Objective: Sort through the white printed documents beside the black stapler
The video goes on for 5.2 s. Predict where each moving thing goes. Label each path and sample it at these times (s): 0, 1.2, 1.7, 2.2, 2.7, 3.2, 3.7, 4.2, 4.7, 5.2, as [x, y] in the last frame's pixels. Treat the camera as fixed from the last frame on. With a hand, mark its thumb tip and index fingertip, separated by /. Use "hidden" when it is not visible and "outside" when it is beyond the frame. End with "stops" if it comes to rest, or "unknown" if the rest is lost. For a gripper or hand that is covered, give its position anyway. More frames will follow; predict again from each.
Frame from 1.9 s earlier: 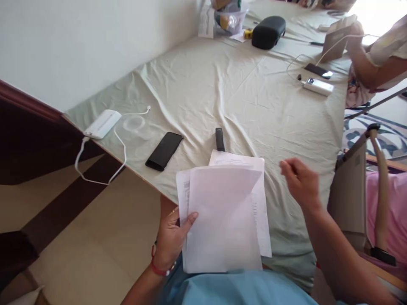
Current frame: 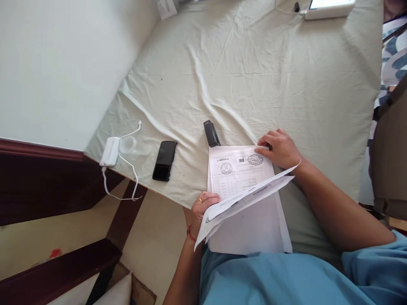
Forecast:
stack of white printed documents: [245, 202] [247, 201] [252, 206] [252, 197] [253, 196] [255, 199] [261, 199] [261, 199] stops
left hand: [221, 204]/[223, 206] [216, 203]/[200, 187] [219, 191]/[220, 185] [209, 182]/[213, 171] [209, 182]/[215, 180] [210, 183]/[210, 184] [210, 185]/[210, 183] [211, 184]/[214, 185] stops
right hand: [257, 149]/[258, 146] [274, 153]/[271, 160] [267, 137]/[261, 143] [264, 152]/[262, 151] [267, 152]/[272, 158] [264, 157]/[267, 157] [267, 158]/[270, 156] [264, 156]/[266, 152] [269, 149]/[274, 154] [267, 153]/[273, 157]

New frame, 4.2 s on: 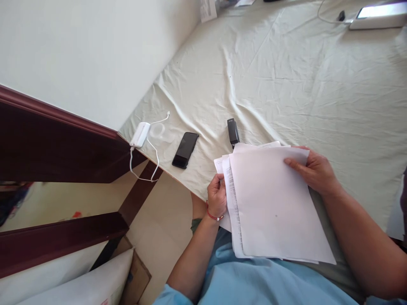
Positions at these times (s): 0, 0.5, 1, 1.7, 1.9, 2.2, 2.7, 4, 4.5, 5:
left hand: [227, 178]/[229, 180] [225, 178]/[228, 181] [227, 178]/[229, 183] [224, 179]/[231, 185] [229, 179]/[233, 185] [228, 179]/[227, 187] [227, 178]/[229, 183] [228, 170]/[235, 165] [230, 171]/[239, 173] [232, 173]/[240, 179]
right hand: [285, 160]/[286, 157] [291, 154]/[294, 160] [288, 157]/[294, 163] [291, 156]/[295, 162] [291, 156]/[294, 162] [292, 156]/[293, 160] [287, 159]/[288, 165] [295, 156]/[298, 162] [298, 156]/[302, 161] [299, 154]/[303, 159]

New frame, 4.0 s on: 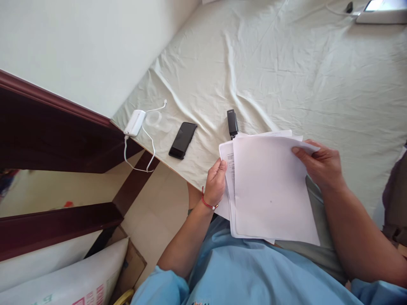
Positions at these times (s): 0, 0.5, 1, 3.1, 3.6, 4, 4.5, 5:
left hand: [226, 160]/[234, 156] [228, 161]/[238, 164] [230, 163]/[238, 170] [226, 166]/[230, 182] [230, 169]/[232, 184] [229, 165]/[234, 179] [224, 164]/[231, 180] [228, 165]/[226, 181]
right hand: [293, 149]/[295, 155] [296, 149]/[299, 153] [298, 147]/[301, 152] [297, 146]/[297, 145] [297, 146]/[297, 146] [302, 142]/[302, 146] [283, 148]/[282, 146] [281, 148]/[280, 148]

